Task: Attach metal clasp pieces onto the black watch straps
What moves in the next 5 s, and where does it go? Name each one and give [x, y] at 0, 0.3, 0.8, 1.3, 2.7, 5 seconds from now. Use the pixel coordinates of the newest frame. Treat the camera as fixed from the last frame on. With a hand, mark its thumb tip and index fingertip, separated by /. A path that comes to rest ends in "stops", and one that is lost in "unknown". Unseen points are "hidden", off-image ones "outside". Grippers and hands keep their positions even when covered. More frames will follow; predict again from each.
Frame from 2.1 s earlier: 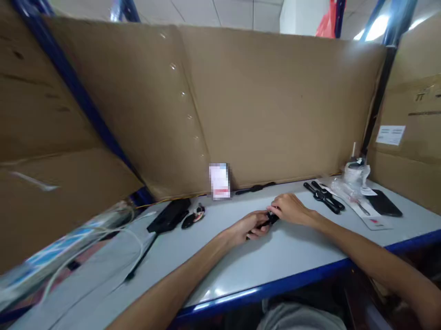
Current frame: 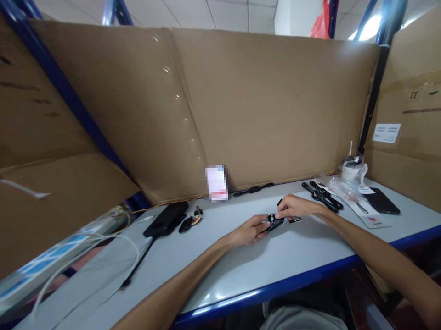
left hand: [276, 221]/[269, 227] [275, 221]/[268, 227] [266, 219]/[257, 229] [265, 223]/[258, 230] [265, 223]/[258, 227] [263, 207]/[269, 213]
right hand: [277, 217]/[286, 220] [276, 216]/[287, 219] [275, 221]/[280, 224] [270, 218]/[283, 224] [269, 217]/[267, 217] unknown

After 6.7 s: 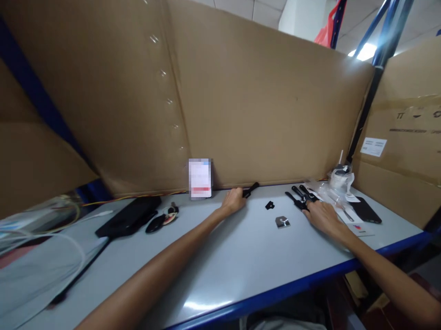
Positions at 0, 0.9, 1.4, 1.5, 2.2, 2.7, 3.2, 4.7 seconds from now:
black smartwatch with strap: [246, 192] [243, 206] [245, 205] [243, 206] [247, 207] [248, 208] [248, 208] [254, 213]
shiny square clasp piece: [283, 222] [274, 221] [275, 219] [274, 220] [263, 216] [263, 219] [264, 224] [253, 211]
left hand: [241, 199]/[242, 197] [242, 212]/[246, 210] [245, 205]/[249, 208] [244, 203]/[250, 208] [248, 204]/[247, 214] [248, 205]/[249, 215] [247, 206]/[249, 214] [257, 214]/[253, 223]
right hand: [305, 211]/[308, 210] [275, 221]/[276, 221] [275, 216]/[272, 209] [275, 223]/[273, 213] [261, 213]/[265, 216] [257, 214]/[263, 214] [255, 223]/[260, 223] [256, 215]/[262, 218]

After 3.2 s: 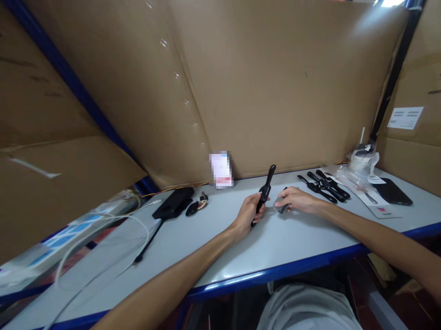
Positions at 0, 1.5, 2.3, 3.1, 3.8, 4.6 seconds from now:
black smartwatch with strap: [265, 192] [271, 196] stops
shiny square clasp piece: [281, 207] [270, 195] [269, 195] [268, 194] [270, 197] hidden
small black clasp piece: [285, 189] [285, 189] [285, 189] [295, 193] [284, 196] [275, 191]
left hand: [264, 191]/[267, 199] [274, 198]/[271, 207] stops
right hand: [273, 207]/[277, 207] [274, 200]/[279, 202] [295, 188]/[292, 185] [296, 200]/[292, 197] [281, 193]/[283, 194] [277, 184]/[283, 188]

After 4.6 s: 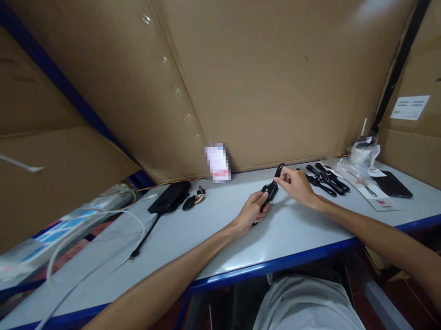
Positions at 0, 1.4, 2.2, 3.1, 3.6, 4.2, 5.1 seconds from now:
black smartwatch with strap: [270, 191] [273, 192] [270, 194] [269, 198] stops
left hand: [273, 192]/[267, 200] [274, 194]/[269, 201] [273, 194]/[269, 200] [272, 199]/[269, 201] stops
right hand: [276, 177]/[282, 182] [282, 177]/[284, 178] [276, 187]/[265, 186] [272, 192]/[268, 196] [273, 193]/[269, 197] [271, 191]/[272, 193] [271, 190]/[274, 196]

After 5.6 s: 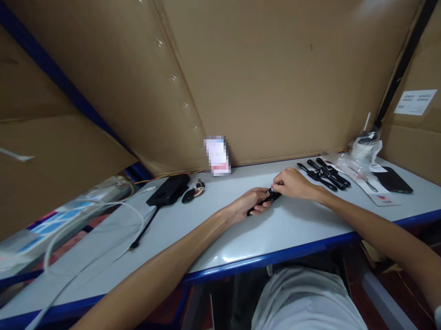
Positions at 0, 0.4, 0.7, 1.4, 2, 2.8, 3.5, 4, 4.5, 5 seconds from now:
left hand: [272, 196]/[270, 196] [273, 197]/[270, 196] [272, 197]/[270, 197] [272, 198]/[272, 196] [273, 197]/[273, 195] [272, 198]/[273, 196] [275, 199]/[276, 197] [276, 198]/[274, 198] [279, 198]/[276, 200] [280, 198]/[278, 201]
right hand: [274, 185]/[278, 193] [270, 185]/[274, 192] [270, 187]/[276, 194] [269, 188]/[276, 195] [277, 185]/[273, 186] [273, 183]/[277, 190] [275, 193]/[280, 194] [278, 181]/[284, 186] [282, 187]/[286, 193] [282, 190]/[291, 195]

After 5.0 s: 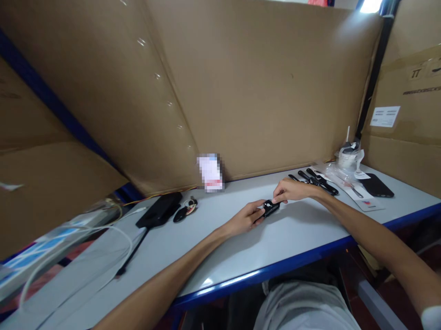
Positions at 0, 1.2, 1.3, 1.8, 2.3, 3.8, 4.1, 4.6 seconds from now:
black smartwatch with strap: [270, 207] [267, 211] [267, 211] [268, 211] [263, 213] [262, 212] [259, 212] [256, 196]
left hand: [271, 210]/[270, 213] [265, 213]/[270, 217] [265, 214]/[271, 216] [265, 214]/[269, 216] [262, 215]/[262, 214] [261, 212]/[267, 211] [261, 212]/[265, 211] [260, 200]/[259, 198]
right hand: [273, 202]/[282, 206] [270, 208]/[277, 217] [269, 208]/[278, 218] [269, 208]/[281, 214] [260, 204]/[259, 202] [265, 208]/[264, 205] [262, 209]/[265, 207] [261, 193]/[267, 197]

